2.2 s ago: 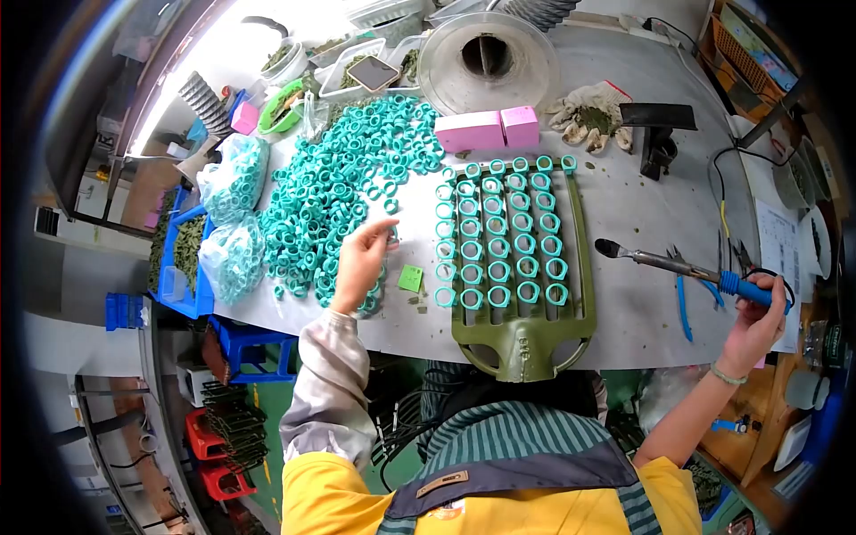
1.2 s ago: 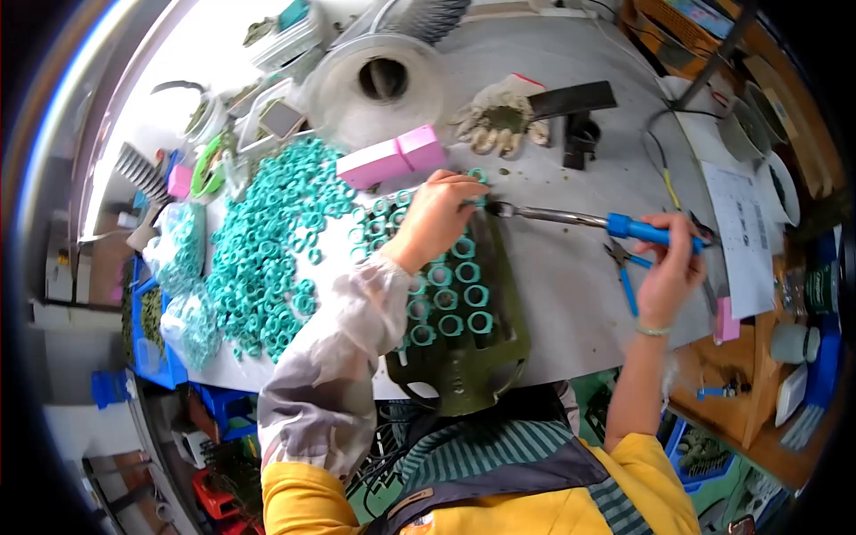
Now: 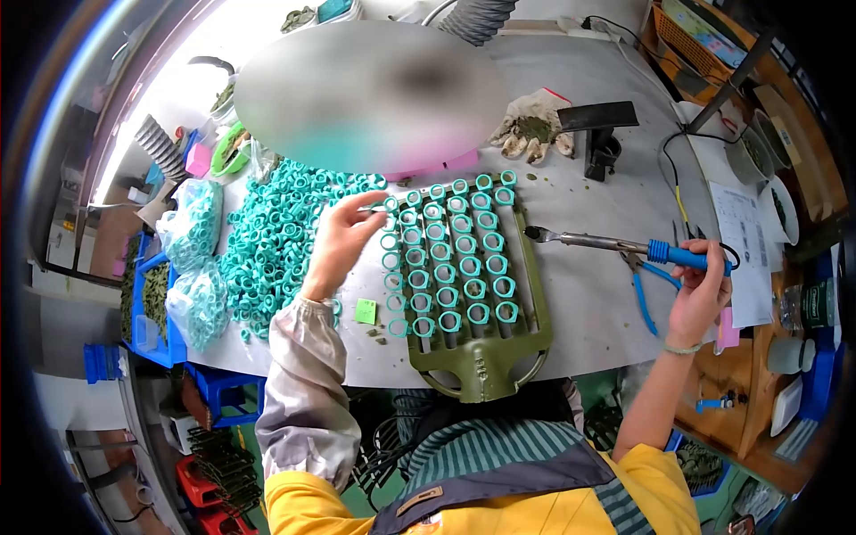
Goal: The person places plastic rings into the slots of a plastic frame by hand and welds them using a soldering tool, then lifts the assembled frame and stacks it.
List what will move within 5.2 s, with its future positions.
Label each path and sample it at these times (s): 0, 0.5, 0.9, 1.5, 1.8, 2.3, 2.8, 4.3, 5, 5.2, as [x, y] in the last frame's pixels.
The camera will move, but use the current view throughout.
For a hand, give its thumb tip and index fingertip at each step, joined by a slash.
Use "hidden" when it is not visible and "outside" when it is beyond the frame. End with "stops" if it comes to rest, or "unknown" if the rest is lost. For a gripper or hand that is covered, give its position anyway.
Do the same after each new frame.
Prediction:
blue-handled soldering iron: [637, 249] [625, 240] [634, 248] [644, 258] [642, 261] [630, 256] [646, 274] [651, 283] [654, 288] [656, 293]
teal plastic ring: [380, 209] [515, 215] stops
teal plastic ring: hidden hidden hidden [332, 216] [434, 221] [522, 237] stops
teal plastic ring: hidden hidden hidden hidden hidden hidden [335, 204] [525, 261] stops
teal plastic ring: hidden hidden hidden hidden hidden hidden hidden hidden [350, 218] [458, 262]
left hand: [387, 216]/[387, 198] [517, 224]/[525, 205] [513, 222]/[524, 205] [339, 224]/[330, 210] [431, 235]/[438, 212] [525, 248]/[534, 230] [344, 216]/[338, 204] [526, 272]/[538, 250] [352, 229]/[352, 213] [464, 279]/[470, 255]
right hand: [715, 246]/[695, 251] [695, 237]/[676, 241] [708, 243]/[690, 248] [724, 252]/[705, 260] [722, 256]/[704, 263] [701, 252]/[683, 256] [727, 262]/[709, 270] [732, 271]/[713, 278] [740, 276]/[720, 284] [738, 283]/[719, 288]

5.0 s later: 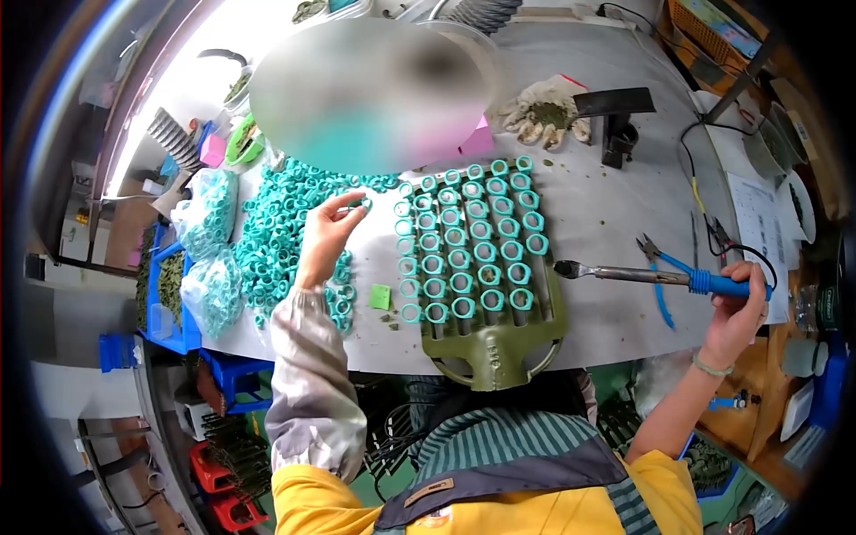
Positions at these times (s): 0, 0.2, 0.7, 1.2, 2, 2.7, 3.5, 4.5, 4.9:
blue-handled soldering iron: [671, 278] [673, 284] [657, 280] [678, 291] [679, 305] [694, 298] [715, 267] [715, 237] [699, 227]
olive green slotted plastic frame: [487, 274] [487, 274] [487, 274] [487, 274] [487, 274] [487, 274] [442, 298] [498, 259] [495, 258]
teal plastic ring: [364, 203] [471, 247] [548, 269] [547, 266] [547, 266] [547, 266] hidden hidden hidden
teal plastic ring: hidden hidden hidden [375, 170] [538, 293] [562, 295] hidden hidden hidden
left hand: [366, 213]/[365, 198] [477, 264]/[484, 239] [548, 279]/[561, 260] [376, 169]/[375, 164] [534, 305]/[553, 283] [510, 307]/[513, 274] [377, 425]/[391, 340] [588, 339]/[563, 313] [540, 294]/[528, 278]
right hand: [758, 270]/[738, 277] [756, 276]/[737, 281] [735, 272]/[717, 276] [761, 278]/[740, 289] [760, 293]/[739, 298] [773, 295]/[755, 300] [784, 294]/[768, 290] [782, 285]/[766, 271] [777, 271]/[759, 258]

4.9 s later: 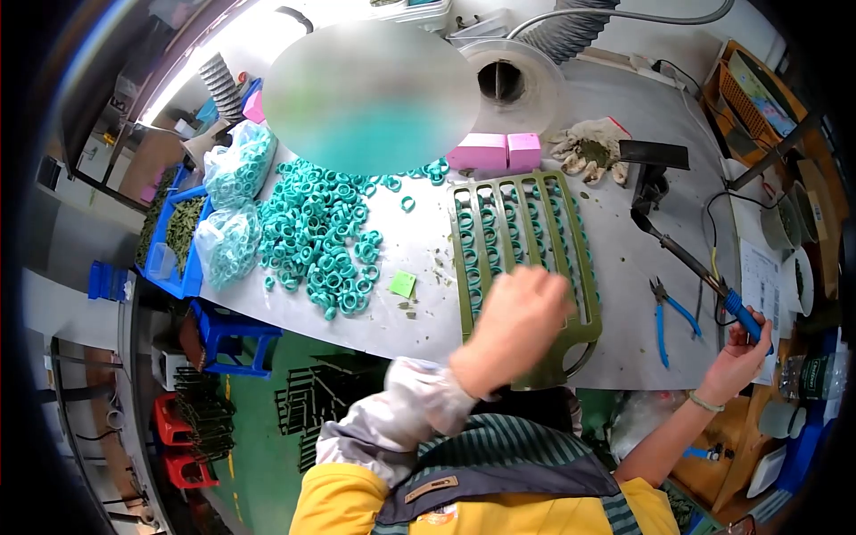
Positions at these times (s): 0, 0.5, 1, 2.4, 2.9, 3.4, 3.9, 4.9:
blue-handled soldering iron: [709, 278] [693, 265] [663, 247] [533, 211] [545, 220] [547, 220] [552, 223] [555, 221]
teal plastic ring: hidden hidden [411, 164] [447, 190] stops
left hand: [566, 307]/[560, 290] [396, 191]/[392, 180] [417, 164]/[409, 163] [446, 194]/[451, 179] [393, 172]/[383, 173] [392, 186]/[383, 181] [382, 180]/[371, 185] [391, 175]/[389, 165]
right hand: [770, 327]/[757, 314] [761, 302]/[746, 292] [744, 272]/[724, 266] [611, 211]/[591, 212] [630, 215]/[607, 219] [631, 214]/[608, 216] [636, 220]/[613, 222] [641, 220]/[616, 220]

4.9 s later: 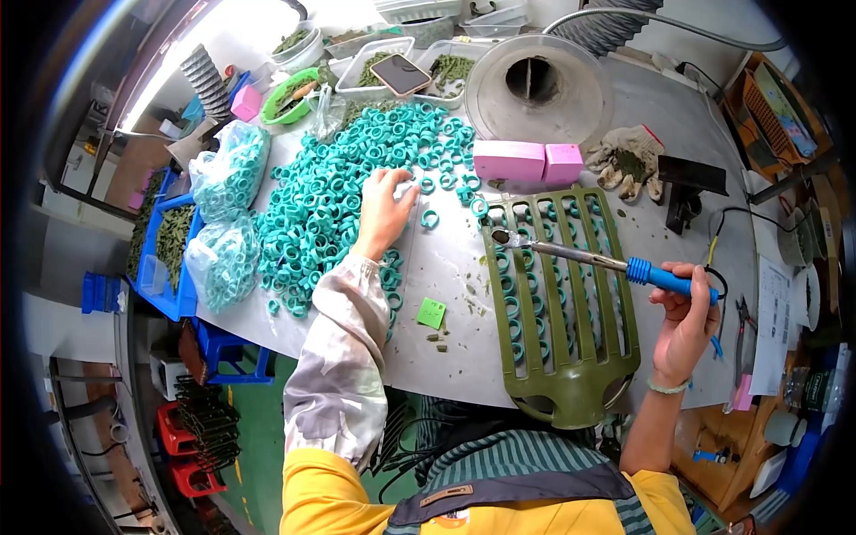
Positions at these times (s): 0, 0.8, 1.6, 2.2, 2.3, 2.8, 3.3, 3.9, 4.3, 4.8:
blue-handled soldering iron: [615, 263] [622, 261] [622, 253] [631, 268] [636, 264] [638, 250] [647, 271] [667, 263] [658, 251] [668, 274]
teal plastic ring: [405, 186] [427, 194] [508, 206] stops
teal plastic ring: hidden hidden hidden [423, 183] [472, 184] [534, 202] stops
teal plastic ring: hidden hidden hidden hidden hidden hidden [446, 167] [538, 194] [565, 201] [563, 197]
left hand: [411, 187]/[409, 176] [428, 201]/[428, 194] [512, 213]/[516, 196] [428, 190]/[425, 185] [470, 196]/[472, 176] [539, 211]/[547, 191] [456, 168]/[433, 180] [540, 199]/[545, 182] [566, 208]/[575, 190] [407, 204]/[404, 192]
right hand: [703, 274]/[678, 269] [708, 272]/[684, 270] [696, 265]/[675, 261] [712, 279]/[690, 276] [715, 280]/[693, 276] [706, 268]/[685, 266] [724, 285]/[704, 282] [735, 283]/[717, 280] [721, 270]/[703, 267] [738, 289]/[719, 286]

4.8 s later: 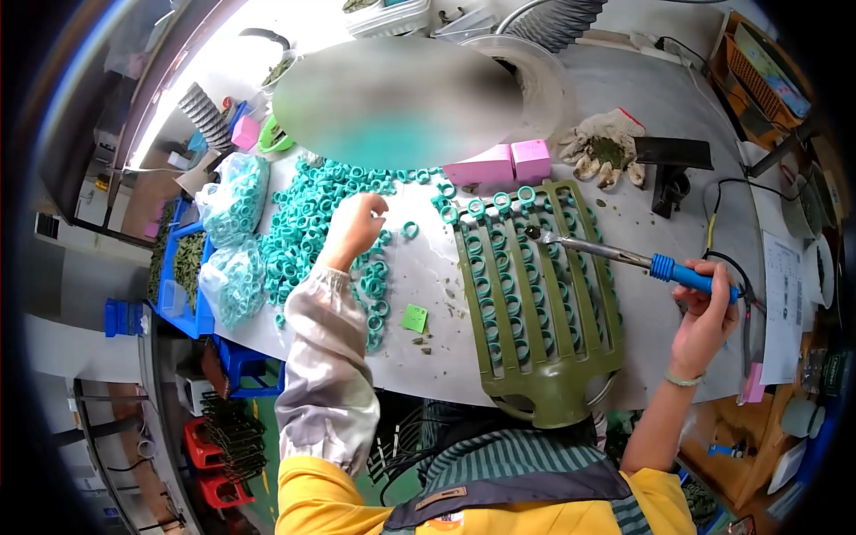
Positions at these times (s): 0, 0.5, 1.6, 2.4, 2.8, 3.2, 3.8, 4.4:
blue-handled soldering iron: [641, 261] [640, 263] [665, 251] [675, 262] [678, 247] [684, 252] [656, 264] [635, 267]
teal plastic ring: [380, 211] [383, 218] [552, 189] stops
teal plastic ring: hidden hidden hidden [461, 175] [580, 186] [581, 186] [573, 185] [573, 185]
left hand: [385, 218]/[382, 207] [386, 221]/[376, 219] [554, 193]/[559, 175] [465, 180]/[465, 170] [582, 191]/[589, 174] [584, 195]/[588, 177] [375, 265]/[368, 243] [364, 226]/[365, 212]
right hand: [724, 270]/[701, 268] [727, 275]/[704, 272] [738, 267]/[718, 263] [749, 280]/[730, 277] [743, 267]/[726, 263] [750, 272]/[734, 267] [738, 277]/[720, 273] [728, 274]/[703, 272]

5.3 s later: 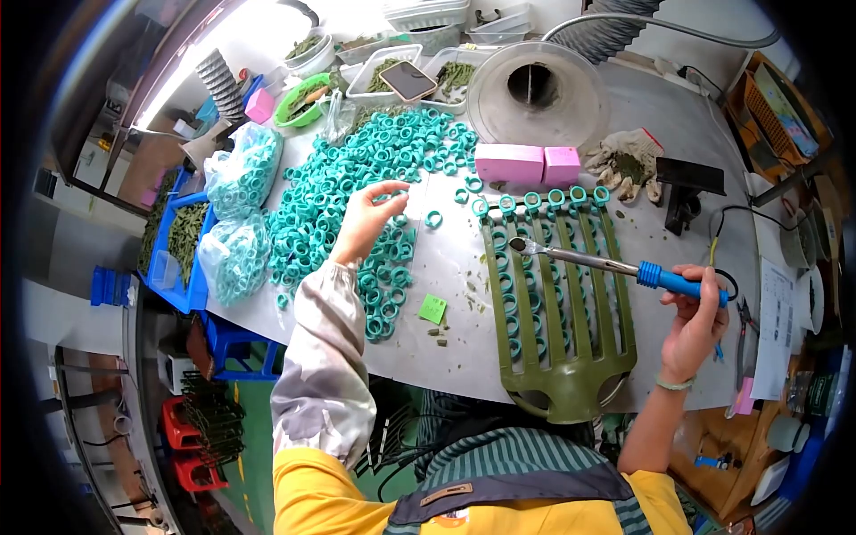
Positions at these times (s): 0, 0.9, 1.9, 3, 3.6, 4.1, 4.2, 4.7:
blue-handled soldering iron: [626, 269] [599, 262] [600, 276] [609, 294] [614, 296] [604, 300] [616, 307] [618, 315]
teal plastic ring: [403, 193] [484, 226] stops
teal plastic ring: [433, 219] [433, 219] [433, 219] [433, 215] [450, 268] [487, 275] stops
left hand: [406, 198]/[410, 189] [481, 239]/[491, 221] [479, 261]/[487, 245] [440, 218]/[433, 200] [459, 279]/[466, 259] [489, 289]/[500, 269] [489, 289]/[500, 269] [415, 275]/[406, 273]
right hand: [712, 275]/[690, 275] [682, 263]/[661, 263] [682, 275]/[661, 276] [698, 288]/[675, 294] [701, 291]/[678, 295] [687, 296]/[664, 299] [700, 299]/[677, 305] [703, 306]/[682, 313]

